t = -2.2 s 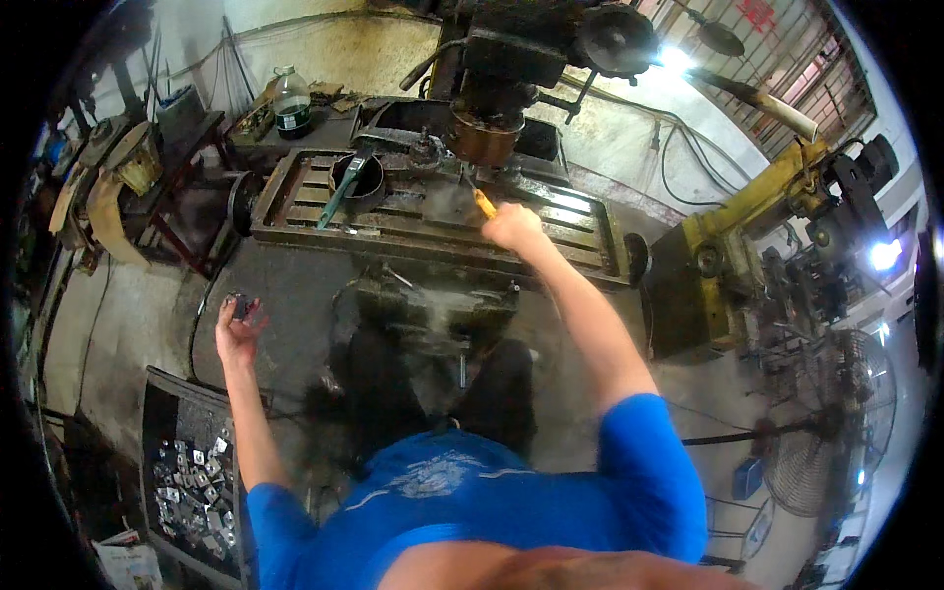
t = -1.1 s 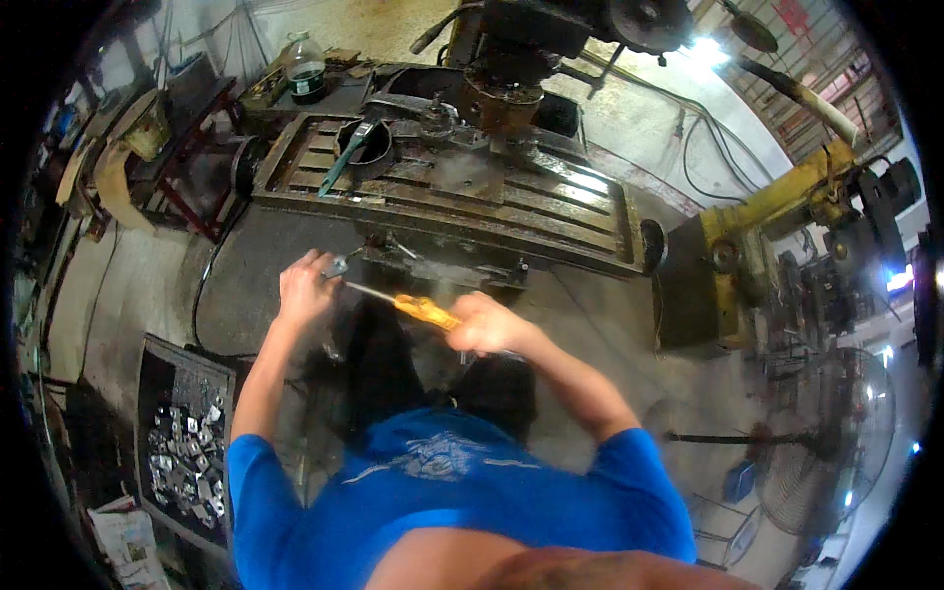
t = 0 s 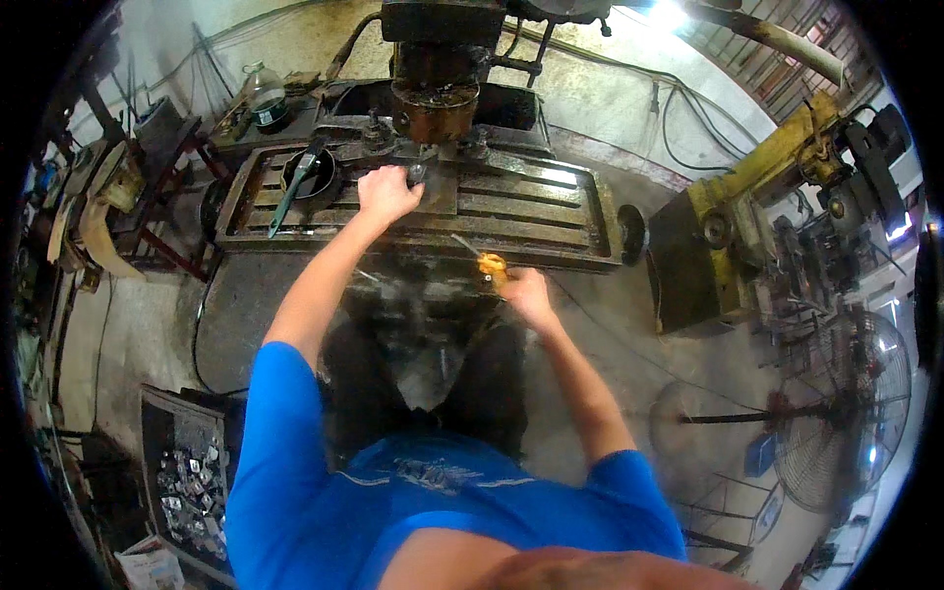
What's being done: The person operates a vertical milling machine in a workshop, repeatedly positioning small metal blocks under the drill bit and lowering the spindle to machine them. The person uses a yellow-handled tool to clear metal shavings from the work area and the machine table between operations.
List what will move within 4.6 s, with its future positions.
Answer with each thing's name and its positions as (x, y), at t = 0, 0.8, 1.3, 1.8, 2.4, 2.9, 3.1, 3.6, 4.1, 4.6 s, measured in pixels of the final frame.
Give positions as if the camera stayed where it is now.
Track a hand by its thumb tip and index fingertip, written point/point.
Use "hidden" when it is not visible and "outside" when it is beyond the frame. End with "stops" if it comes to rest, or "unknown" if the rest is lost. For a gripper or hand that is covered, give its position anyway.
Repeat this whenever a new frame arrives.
green-handled brush: (292, 190) (292, 190) (292, 190) (292, 190) (292, 190) (293, 184) (290, 185) (388, 165) (383, 177) (378, 186)
long machine feed lever: (767, 35) (774, 36) (725, 98) (717, 106) (698, 118) (694, 109) (702, 111) (697, 114) (688, 132) (663, 124)
left hand: (422, 187)/(399, 186) (428, 174)/(415, 151) (426, 170)/(405, 158) (428, 170)/(407, 158) (424, 169)/(411, 157) (289, 219)/(286, 187) (291, 203)/(289, 191) (384, 170)/(382, 164) (364, 187)/(367, 190) (344, 195)/(345, 187)
right hand: (505, 286)/(506, 280) (868, 103)/(838, 44) (804, 176)/(783, 124) (776, 181)/(768, 135) (753, 198)/(741, 165) (750, 199)/(741, 162) (750, 200)/(749, 162) (749, 203)/(741, 167) (719, 214)/(709, 187) (667, 196)/(671, 206)

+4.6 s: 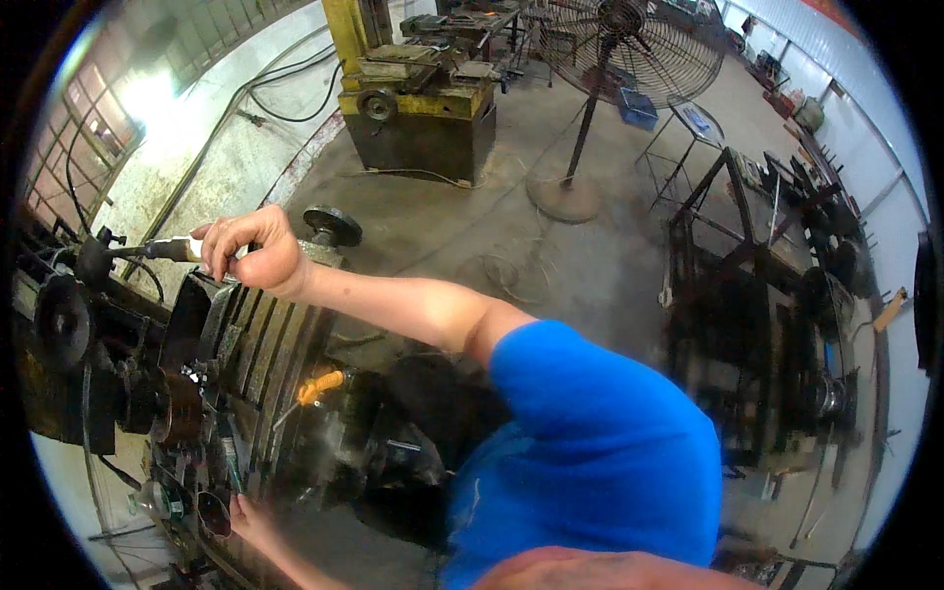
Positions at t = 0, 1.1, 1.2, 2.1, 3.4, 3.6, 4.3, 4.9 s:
yellow air blow gun: (317, 388) (317, 388) (317, 388) (317, 388) (321, 371) (331, 409) (274, 406) (314, 458)
green-handled brush: (233, 462) (235, 453) (235, 453) (221, 435) (226, 535) stops
long machine feed lever: (171, 249) (149, 259) (147, 257) (97, 145) (76, 126) stops
left hand: (235, 494)/(231, 488) (247, 478)/(238, 472) (247, 476)/(238, 471) (234, 455)/(223, 449) (264, 541)/(245, 539) (307, 499)/(294, 486) (307, 510)/(301, 498) (321, 538)/(312, 529)
right hand: (223, 274)/(226, 280) (225, 217)/(201, 218) (222, 213)/(198, 214) (132, 20)/(128, 40) (343, 380)/(345, 375) (351, 401)/(333, 392) (307, 403)/(306, 385) (346, 444)/(347, 427)

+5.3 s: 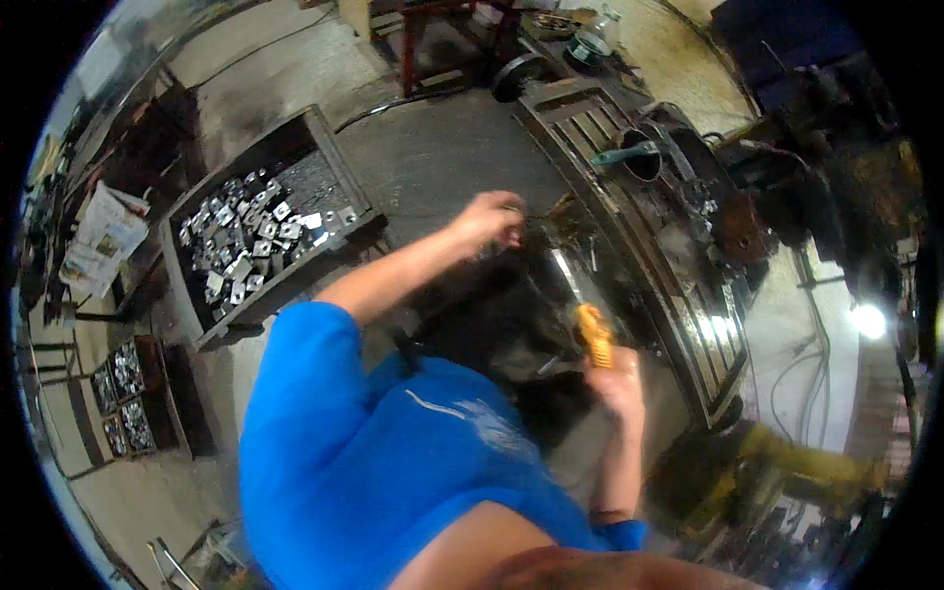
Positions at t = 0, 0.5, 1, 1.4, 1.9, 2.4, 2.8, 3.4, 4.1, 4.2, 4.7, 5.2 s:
yellow air blow gun: (593, 332) (599, 337) (600, 344) (599, 345) (492, 278) (506, 269) (550, 301) (691, 354) (658, 350) stops
long machine feed lever: hidden hidden hidden hidden hidden hidden hidden hidden hidden hidden (902, 411) (858, 412)
small metal block: hidden hidden hidden (284, 180) (377, 155) (449, 173) (518, 199) (689, 241) stops
left hand: (521, 217)/(526, 212) (280, 177)/(264, 178) (276, 188)/(271, 181) (279, 190)/(276, 177) (372, 166)/(371, 143) (442, 170)/(440, 179) (514, 194)/(507, 201) (684, 250)/(675, 232) (691, 255)/(681, 231) (691, 250)/(685, 229) (686, 243)/(694, 224) (685, 242)/(681, 219)
right hand: (595, 371)/(590, 369) (596, 378)/(590, 364) (596, 384)/(592, 367) (592, 383)/(589, 366) (507, 325)/(515, 319) (519, 315)/(525, 311) (558, 346)/(562, 341) (673, 370)/(675, 349) (668, 397)/(673, 383) (703, 410)/(710, 393) unknown

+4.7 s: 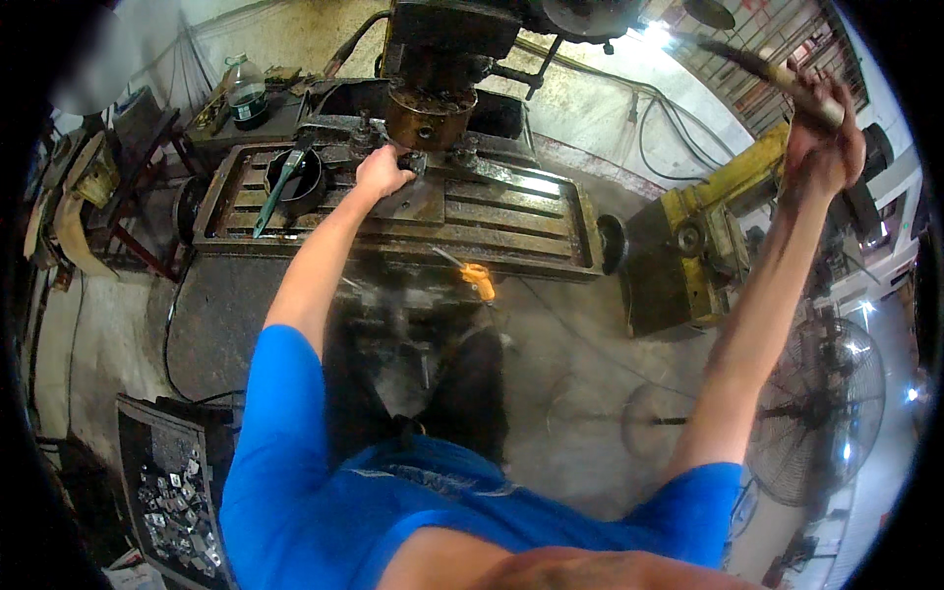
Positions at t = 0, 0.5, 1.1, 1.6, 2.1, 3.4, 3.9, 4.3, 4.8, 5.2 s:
long machine feed lever: (767, 71) (710, 132) (704, 131) (701, 136) (695, 139) (674, 160) (677, 157) (678, 146) (700, 135) (741, 83)
small metal block: hidden hidden hidden hidden hidden hidden hidden (134, 450) (134, 337) (198, 325)
left hand: (411, 176)/(403, 153) (410, 176)/(390, 162) (409, 176)/(392, 160) (412, 178)/(400, 157) (397, 180)/(390, 162) (170, 480)/(152, 472) (179, 479)/(170, 473) (132, 452)/(130, 449) (118, 331)/(125, 328) (180, 302)/(193, 312)
right hand: (849, 113)/(828, 66) (764, 214)/(753, 176) (758, 212)/(750, 178) (747, 219)/(742, 189) (737, 224)/(738, 193) (701, 227)/(698, 203) (710, 230)/(707, 203) (713, 226)/(714, 202) (746, 210)/(741, 180) (811, 125)/(803, 104)

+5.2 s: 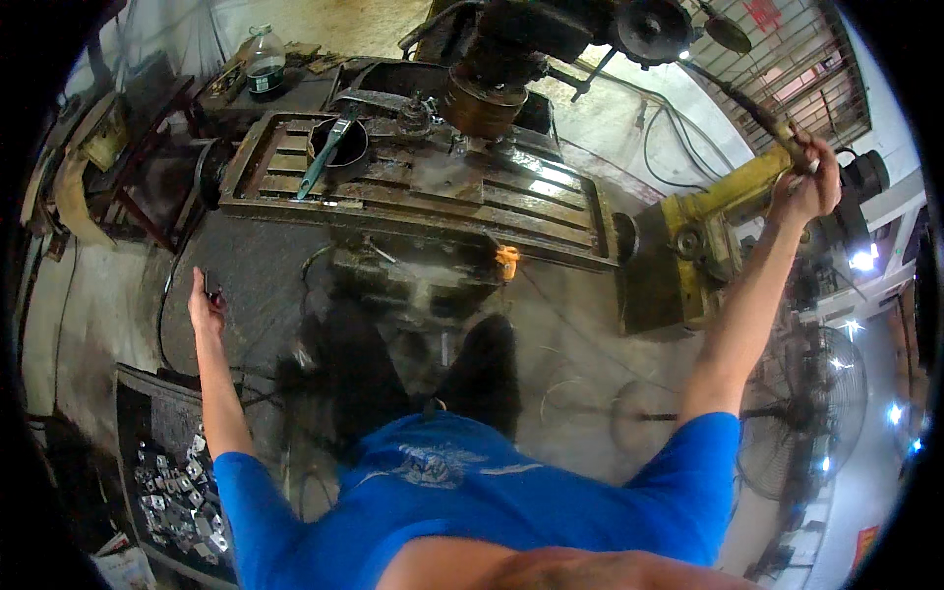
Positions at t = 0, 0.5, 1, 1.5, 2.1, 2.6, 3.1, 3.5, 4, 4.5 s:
yellow air blow gun: (507, 261) (507, 261) (540, 239) (495, 230) (463, 243) (334, 332) (352, 333) (430, 305) (513, 230) (507, 219)
long machine feed lever: (763, 115) (792, 116) stops
small metal block: (212, 291) (208, 289) (196, 306) (203, 312) (226, 327) (257, 334) (270, 308) (360, 249) (466, 161) (467, 164)
left hand: (195, 265)/(207, 277) (194, 282)/(199, 284) (182, 300)/(187, 298) (197, 303)/(196, 303) (239, 325)/(224, 295) (266, 331)/(259, 298) (268, 297)/(259, 288) (346, 246)/(331, 231) (443, 171)/(433, 155) (408, 170)/(402, 153)
right hand: (815, 154)/(811, 137) (551, 276)/(543, 271) (534, 268)/(530, 261) (516, 264)/(523, 252) (489, 272)/(498, 273) (373, 349)/(380, 344) (391, 358)/(396, 348) (466, 337)/(468, 326) (527, 260)/(532, 264) (519, 250)/(530, 262)

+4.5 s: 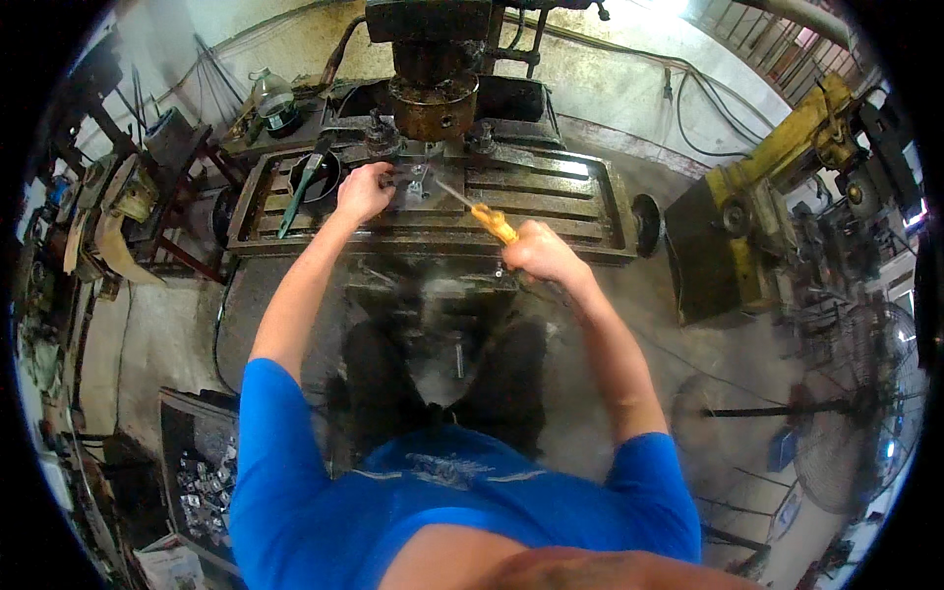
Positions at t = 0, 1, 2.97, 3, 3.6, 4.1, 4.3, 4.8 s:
yellow air blow gun: (493, 223) (525, 242) (509, 266) stops
long machine feed lever: (799, 15) (799, 15) (705, 69) (703, 69) (706, 82) (714, 77) (699, 88) (712, 73)
small metal block: (417, 181) (417, 181) (425, 154) stops
left hand: (394, 187)/(388, 171) (405, 183)/(398, 170) (439, 165)/(423, 157) (440, 165)/(423, 157) (440, 168)/(426, 154) stops
right hand: (510, 255)/(527, 266) (528, 265)/(516, 261) (792, 170)/(779, 148) (792, 169)/(780, 144) (780, 175)/(775, 162) (786, 169)/(782, 152) (766, 185)/(763, 168) (795, 154)/(784, 146)

